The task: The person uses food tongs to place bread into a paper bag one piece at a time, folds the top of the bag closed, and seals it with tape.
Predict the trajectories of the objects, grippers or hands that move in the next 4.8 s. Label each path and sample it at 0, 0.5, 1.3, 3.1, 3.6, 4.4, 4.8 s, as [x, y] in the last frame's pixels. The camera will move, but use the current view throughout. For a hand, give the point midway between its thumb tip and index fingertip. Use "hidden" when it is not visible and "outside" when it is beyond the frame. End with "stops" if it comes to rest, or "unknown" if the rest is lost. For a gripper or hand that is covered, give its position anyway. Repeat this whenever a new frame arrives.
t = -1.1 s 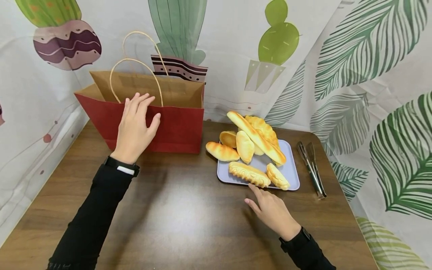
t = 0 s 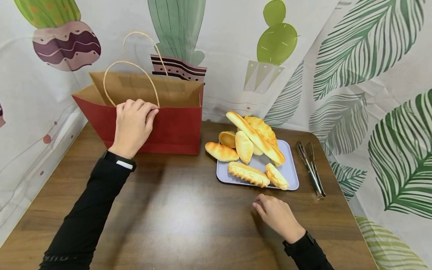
red paper bag: [144, 114] [139, 125] [141, 153] [150, 180] [150, 180] [147, 178] [146, 177]
left hand: [154, 110] [153, 123] [163, 158] [78, 162] [101, 146] [84, 146] [75, 146]
right hand: [252, 203] [255, 202] [259, 202] [265, 199] [266, 200] [278, 189] [282, 188]

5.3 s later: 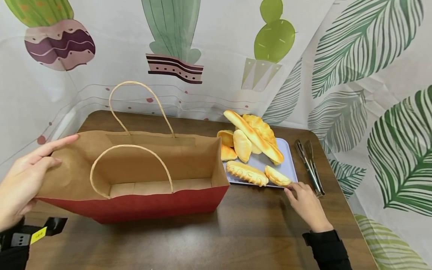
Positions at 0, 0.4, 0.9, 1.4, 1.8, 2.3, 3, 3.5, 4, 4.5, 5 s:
metal food tongs: [311, 167] [311, 167] [311, 167] [310, 161] [308, 161] [307, 160] [308, 158] [299, 148] [283, 147] stops
right hand: [282, 190] [288, 190] [295, 182] [303, 172] [308, 167] [308, 169] [311, 165] [302, 155] [286, 153] stops

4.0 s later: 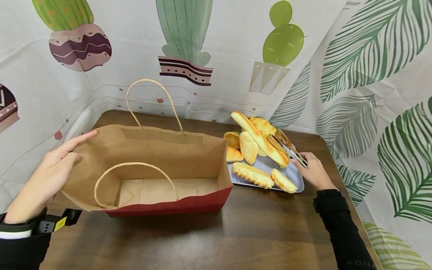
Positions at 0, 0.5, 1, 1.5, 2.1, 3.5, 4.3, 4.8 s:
metal food tongs: [289, 149] [289, 150] [289, 150] [281, 153] [280, 153] [287, 143] [246, 134] [199, 147]
long baguette: [261, 139] [261, 139] [261, 139] [259, 139] [260, 139] [252, 126] [193, 124] [156, 147]
right hand: [292, 156] [293, 157] [292, 158] [287, 160] [285, 162] [300, 159] [278, 153] [233, 161]

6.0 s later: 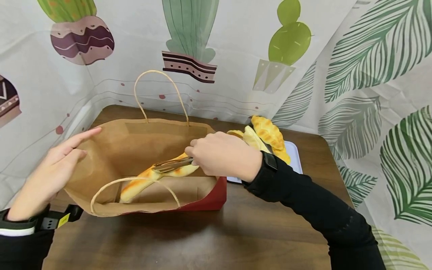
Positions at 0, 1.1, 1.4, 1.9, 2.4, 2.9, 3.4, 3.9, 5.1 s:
metal food tongs: [178, 163] [184, 186] [184, 184] [192, 162] [212, 154] [255, 152] [282, 161] [295, 176] [300, 194]
long baguette: [159, 172] [173, 193] [179, 194] stops
right hand: [200, 158] [198, 180] [197, 174] [205, 162] [230, 160] [266, 162] [293, 173] [302, 190] [307, 206]

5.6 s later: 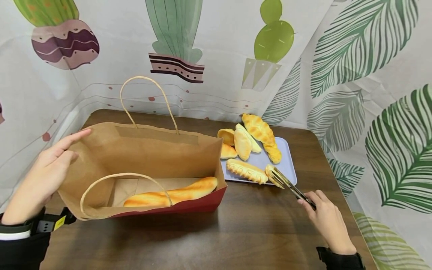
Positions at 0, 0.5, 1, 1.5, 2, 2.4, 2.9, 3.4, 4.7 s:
metal food tongs: [292, 187] [293, 186] [294, 181] [288, 172] [270, 160] [261, 152] [244, 155] [221, 162] [185, 170]
round crosshatched bun: [276, 175] [277, 176] [274, 167] [262, 156] [239, 140] [233, 133] [212, 136] [192, 152] [184, 172]
right hand: [297, 200] [299, 198] [299, 192] [297, 185] [282, 175] [274, 169] [259, 169] [236, 171] [204, 166]

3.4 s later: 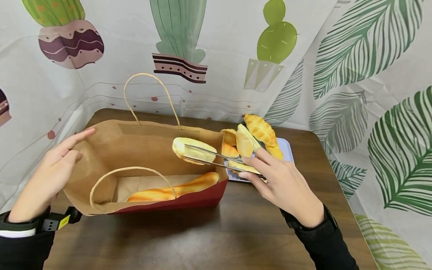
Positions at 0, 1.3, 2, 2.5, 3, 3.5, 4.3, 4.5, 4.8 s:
metal food tongs: [223, 161] [187, 169] [188, 166] [194, 163] [207, 157] [233, 146] [258, 146] [258, 149] [256, 157]
round crosshatched bun: [194, 151] [186, 170] [178, 172] stops
right hand: [238, 171] [206, 165] [207, 165] [209, 164] [220, 160] [241, 155] [262, 158] [261, 161] [259, 167]

